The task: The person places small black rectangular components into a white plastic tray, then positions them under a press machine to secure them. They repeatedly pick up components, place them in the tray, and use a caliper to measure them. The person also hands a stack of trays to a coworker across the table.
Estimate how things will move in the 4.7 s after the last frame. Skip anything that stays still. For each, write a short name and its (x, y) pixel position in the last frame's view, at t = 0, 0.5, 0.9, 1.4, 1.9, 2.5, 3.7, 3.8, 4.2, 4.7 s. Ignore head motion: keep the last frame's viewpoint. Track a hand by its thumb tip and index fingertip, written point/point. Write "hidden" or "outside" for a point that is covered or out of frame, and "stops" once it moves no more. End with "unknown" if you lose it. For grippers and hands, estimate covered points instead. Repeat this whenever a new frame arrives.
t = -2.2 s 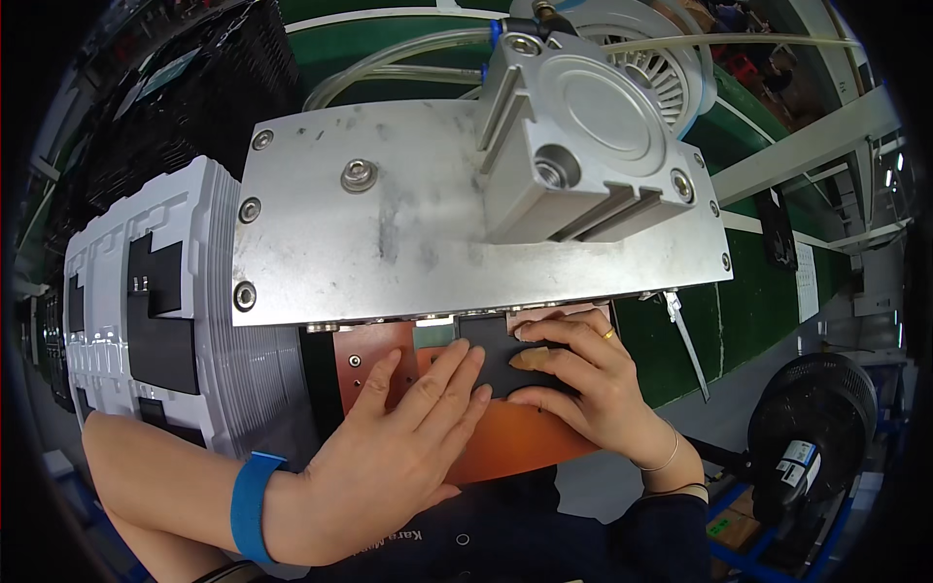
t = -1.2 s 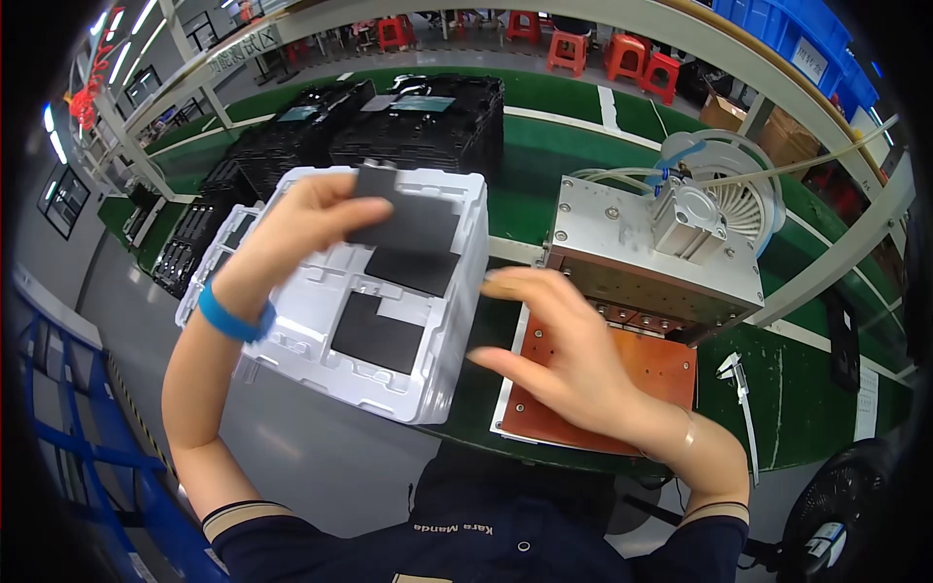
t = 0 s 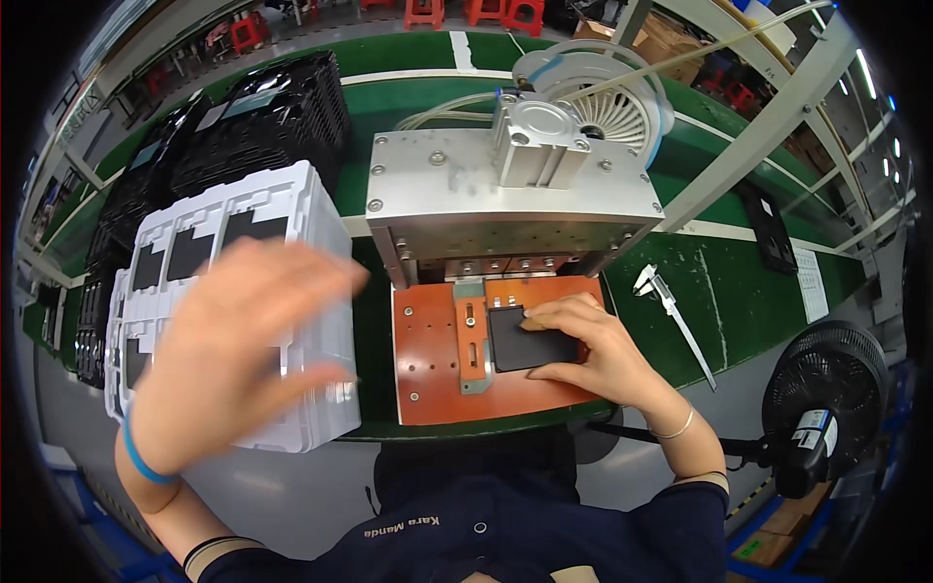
black L-shaped battery cell: (528, 340) (509, 344) (509, 340) (513, 315) (510, 314) (512, 313) (545, 351) (530, 365) (339, 424) (171, 378)
left hand: (332, 384)/(344, 275) (464, 445)/(490, 369) (461, 443)/(490, 366) (478, 433)/(496, 348) (474, 436)/(492, 353) (477, 424)/(492, 349) (507, 382)/(470, 388) (516, 379)/(495, 395) (319, 441)/(316, 444) (165, 379)/(164, 390)
right hand: (537, 371)/(533, 328) (514, 335)/(498, 308) (512, 333)/(494, 303) (528, 355)/(530, 322) (526, 359)/(530, 326) (527, 352)/(526, 322) (563, 353)/(578, 335) (553, 364)/(562, 349) (574, 299)/(578, 270) (357, 382)/(333, 361)

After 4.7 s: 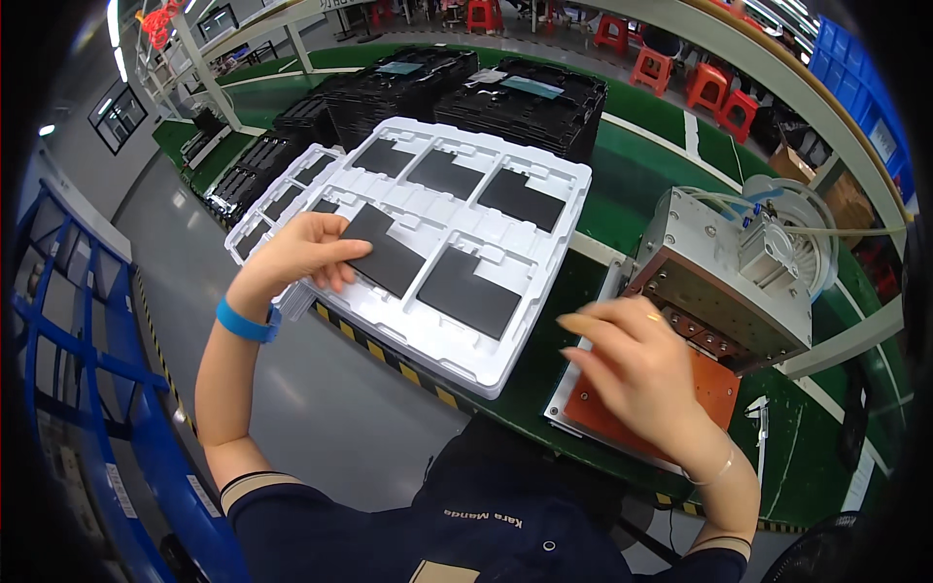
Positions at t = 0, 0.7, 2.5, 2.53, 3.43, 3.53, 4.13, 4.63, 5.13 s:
black L-shaped battery cell: (468, 293) (464, 272) (661, 409) (662, 410) (676, 379) (675, 379) (672, 385) (669, 391) (687, 384)
black L-shaped battery cell: (324, 208) (343, 226) (488, 206) stops
left hand: (367, 247)/(351, 256) (378, 254)/(363, 207) (584, 478)/(638, 427) (584, 478)/(638, 427) (613, 453)/(650, 392) (613, 453)/(650, 393) (611, 451)/(647, 399) (613, 452)/(647, 400) (642, 437)/(668, 396)
right hand: (575, 356)/(575, 329) (472, 300)/(499, 263) (663, 408)/(668, 376) (663, 407)/(669, 375) (670, 416)/(685, 391) (669, 417)/(686, 392) (668, 419)/(685, 397) (666, 422)/(683, 403) (677, 418)/(694, 395)

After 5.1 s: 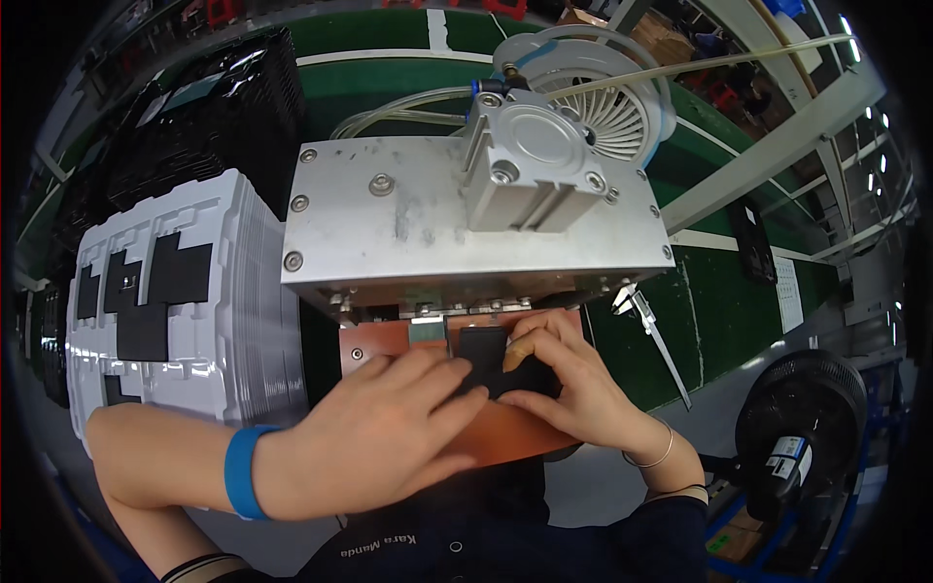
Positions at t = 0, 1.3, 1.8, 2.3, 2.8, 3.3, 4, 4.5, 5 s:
black L-shaped battery cell: (496, 363) (106, 383) (90, 401) stops
black L-shaped battery cell: (141, 325) (139, 329) (524, 392) (480, 401) (477, 396) (482, 376) (482, 353) (483, 357) (488, 365)
left hand: (462, 464)/(471, 397) (115, 404)/(103, 374) (190, 436)/(176, 386) (436, 493)/(471, 430) (434, 502)/(467, 433) (452, 498)/(462, 413) (451, 480)/(459, 396) (448, 484)/(460, 400) (464, 468)/(475, 404)
right hand: (511, 395)/(515, 365) (187, 342)/(162, 311) (546, 415)/(547, 378) (490, 383)/(475, 361) (487, 383)/(466, 358) (502, 414)/(507, 380) (499, 397)/(508, 365) (500, 400)/(508, 371) (510, 393)/(512, 363)

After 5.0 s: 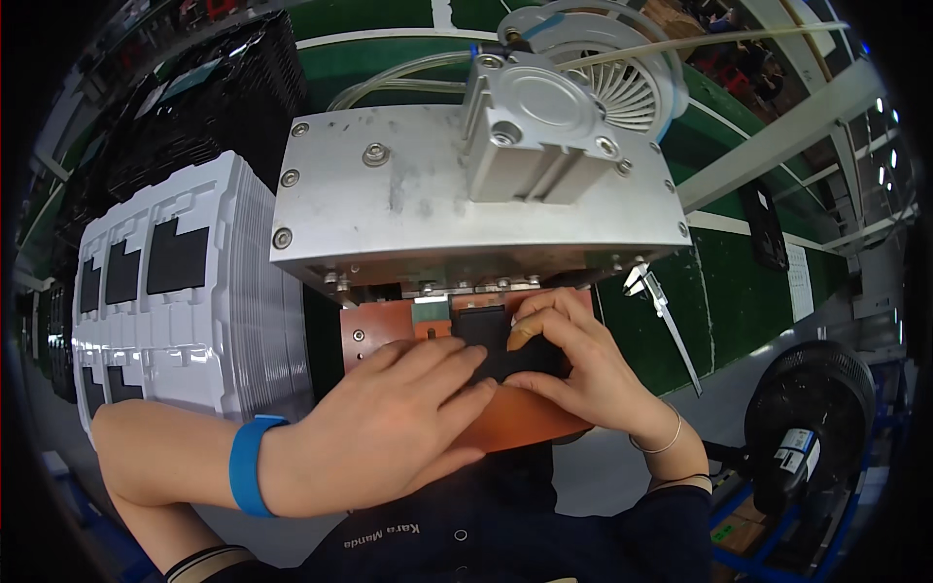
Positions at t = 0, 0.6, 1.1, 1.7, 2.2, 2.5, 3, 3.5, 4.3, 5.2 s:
black L-shaped battery cell: (497, 345) (426, 500) (422, 366) (420, 361) (423, 370) (426, 372) (422, 367) (420, 360) (205, 391) (198, 381)
silver digital caliper: (662, 313) (662, 313) (652, 303) (623, 352) (592, 378) (593, 381) (591, 405) (584, 395) (673, 318) (691, 457)
white six-slot plastic tray: (147, 308) (147, 308) (147, 308) (147, 308) (147, 308) (147, 308) (147, 308) (147, 308) (147, 308) (121, 315)
left hand: (470, 454)/(482, 387) (463, 448)/(424, 482) (449, 417)/(464, 357) (447, 398)/(452, 379) (447, 411)/(462, 381) (454, 414)/(459, 385) (448, 404)/(456, 381) (449, 404)/(456, 378) (161, 433)/(159, 391) (68, 280)/(86, 284)
right hand: (519, 375)/(522, 344) (492, 522)/(502, 520) (651, 320)/(661, 303) (619, 384)/(655, 337) (583, 401)/(618, 353) (579, 403)/(616, 356) (578, 422)/(613, 379) (579, 411)/(613, 370) (660, 307)/(678, 296) (259, 461)/(262, 344)

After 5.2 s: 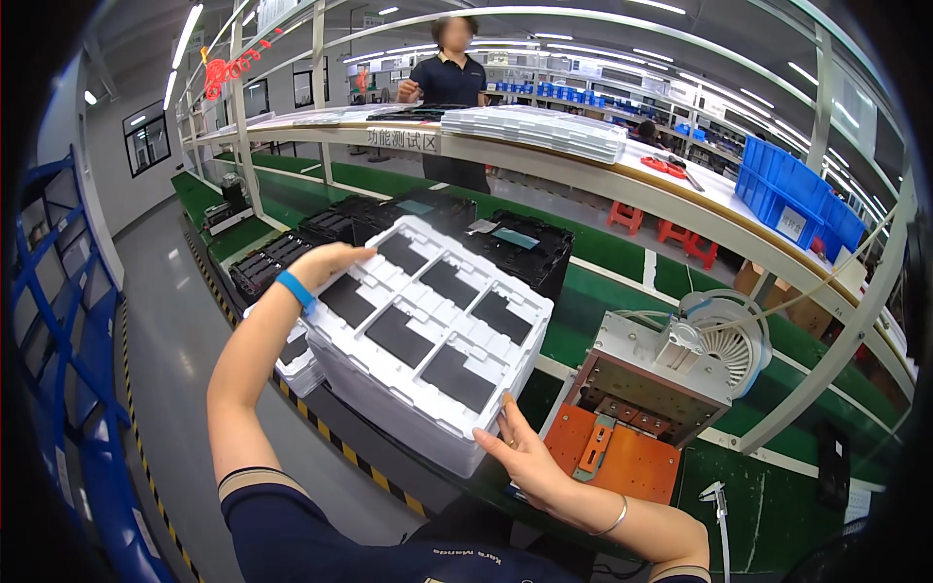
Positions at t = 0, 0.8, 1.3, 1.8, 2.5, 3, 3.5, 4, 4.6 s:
black L-shaped battery cell: (449, 284) (250, 252) (319, 291) (306, 298) (306, 298) (292, 347) (276, 356) (181, 320) (379, 98)
black L-shaped battery cell: (399, 337) (269, 289) (342, 315) (326, 320) (326, 320) (325, 377) (308, 381) (210, 358) (405, 124)
black L-shaped battery cell: (348, 300) (226, 318) (312, 345) (298, 350) (298, 350) (288, 411) (274, 416) (165, 396) (311, 139)
black L-shaped battery cell: (458, 379) (314, 262) (368, 293) (356, 293) (335, 292) (338, 320) (318, 321) (238, 287) (472, 68)
white six-slot plastic tray: (426, 313) (264, 272) (326, 304) (310, 311) (310, 311) (306, 355) (287, 357) (193, 326) (390, 101)
stack of white plastic trays: (292, 357) (292, 357) (292, 357) (292, 357) (266, 321) (269, 306) (254, 313) (174, 261) (372, 21)
left hand: (365, 254)/(361, 270) (205, 293)/(217, 294) (273, 324)/(263, 334) (284, 328)/(283, 332) (272, 355)/(283, 358) (254, 402)/(269, 394) (239, 404)/(247, 399) (127, 373)/(148, 373) (273, 117)/(304, 126)
right hand: (469, 434)/(498, 395) (490, 460)/(502, 413) (499, 473)/(503, 432) (496, 487)/(497, 442) (370, 276)/(369, 255) (331, 292)/(353, 322) (322, 293)/(321, 323) (242, 264)/(232, 298) (473, 60)/(457, 89)

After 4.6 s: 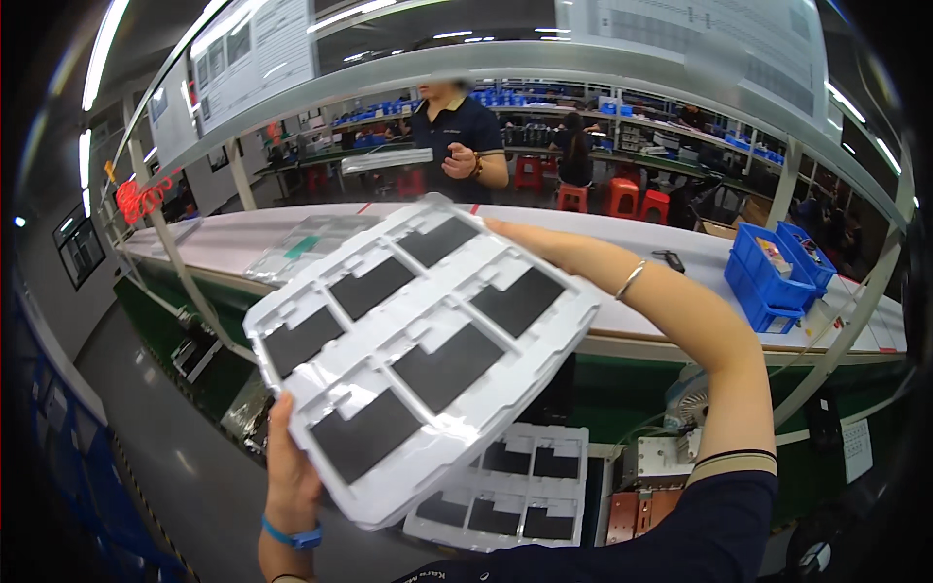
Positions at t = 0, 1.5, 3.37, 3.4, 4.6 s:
black L-shaped battery cell: (372, 287) (509, 208) hidden hidden hidden
black L-shaped battery cell: (448, 366) (565, 216) hidden hidden hidden
black L-shaped battery cell: (364, 434) (568, 239) hidden hidden hidden
black L-shaped battery cell: (518, 300) (563, 198) hidden hidden hidden
white six-slot plastic tray: (413, 332) (572, 185) (572, 185) (572, 185) hidden
stack of white plastic trays: (423, 357) (564, 225) stops
clear tray lid with green label: (303, 248) (307, 252) (451, 219) (453, 219) (531, 190)
left hand: (282, 394)/(314, 374) (308, 281)/(297, 287) (469, 273)/(452, 261) (478, 269)/(459, 257) (447, 297)/(433, 265)
right hand: (476, 221)/(456, 246) (627, 459)/(633, 440) (591, 497)/(591, 471) (591, 499)/(591, 473) (596, 517)/(594, 486)

